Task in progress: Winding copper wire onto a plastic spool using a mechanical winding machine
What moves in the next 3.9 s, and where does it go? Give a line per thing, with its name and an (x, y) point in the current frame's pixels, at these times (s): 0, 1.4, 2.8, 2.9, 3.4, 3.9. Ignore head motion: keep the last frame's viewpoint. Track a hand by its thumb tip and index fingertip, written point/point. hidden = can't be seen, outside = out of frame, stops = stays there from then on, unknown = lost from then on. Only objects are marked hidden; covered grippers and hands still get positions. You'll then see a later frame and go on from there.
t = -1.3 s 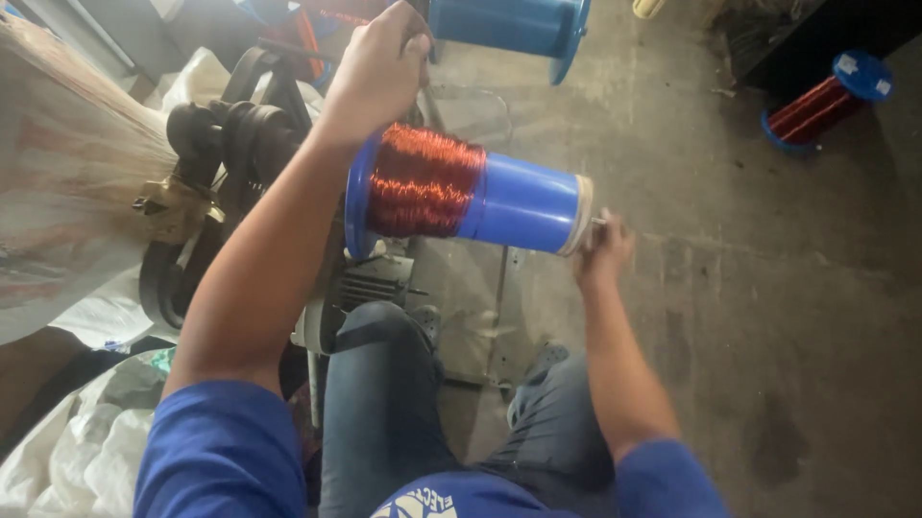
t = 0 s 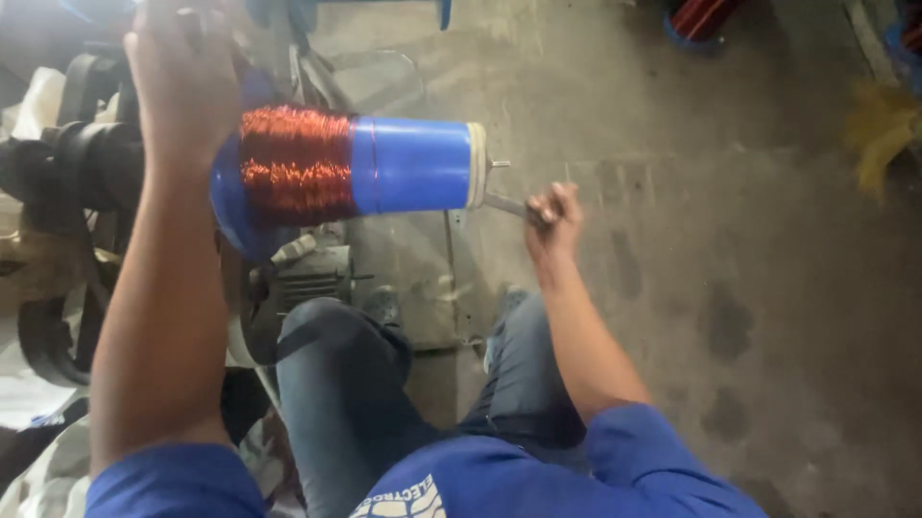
metal ring wrench: (513, 207) (497, 119) (504, 215) (496, 181) (498, 200) (508, 216)
left hand: (201, 22)/(210, 4) outside (362, 108)/(335, 68) (373, 124)/(345, 95) (455, 339)/(459, 324) (456, 332)/(451, 321)
right hand: (553, 186)/(566, 210) (515, 82)/(513, 97) (528, 194)/(510, 187) (512, 160)/(505, 163) (519, 166)/(508, 163) (531, 157)/(518, 153)

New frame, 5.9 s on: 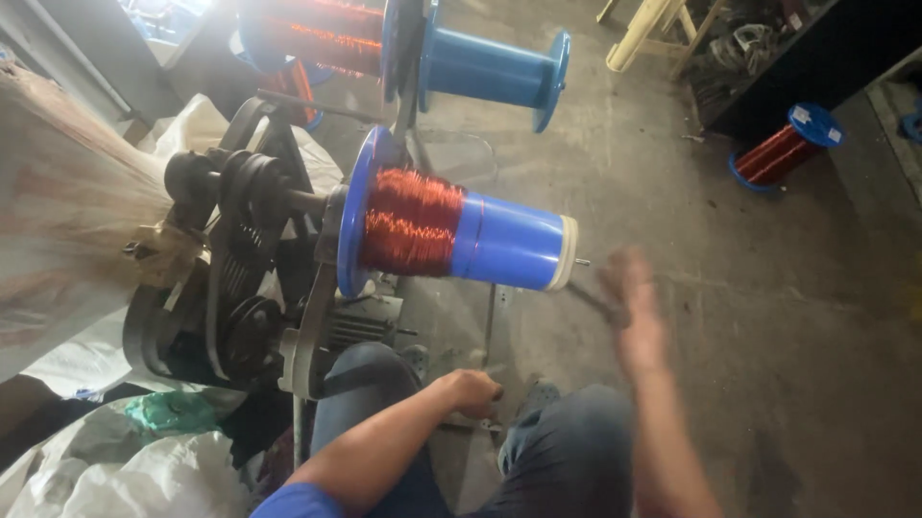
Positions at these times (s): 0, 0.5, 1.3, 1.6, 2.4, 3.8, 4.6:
metal ring wrench: (591, 299) (603, 287) (582, 253) (593, 299) (601, 221) (578, 293) (612, 230)
right hand: (634, 252)/(615, 245) (681, 264)/(654, 220) (619, 219)/(598, 210) (673, 284)/(632, 244) (661, 197)/(616, 187) (617, 277)/(578, 265) (661, 184)/(660, 177)

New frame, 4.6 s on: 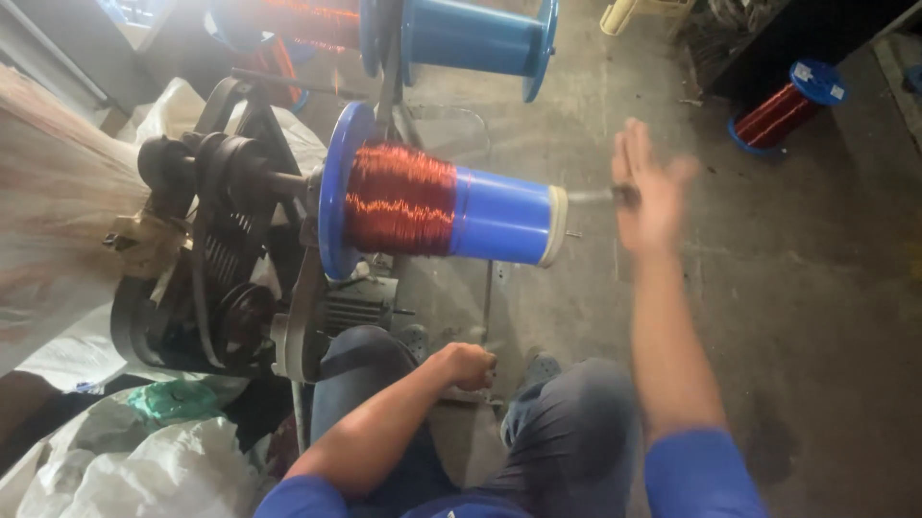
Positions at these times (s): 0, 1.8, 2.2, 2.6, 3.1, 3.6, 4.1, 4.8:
metal ring wrench: (601, 196) (568, 269) (595, 248) (596, 192) (587, 197) (583, 202) (576, 214) (589, 210)
right hand: (649, 145)/(649, 138) (623, 250)/(586, 232) (675, 219)/(621, 182) (633, 138)/(641, 131) (634, 154)/(607, 143) (626, 164)/(604, 149) (610, 181)/(611, 153) (671, 174)/(638, 142)

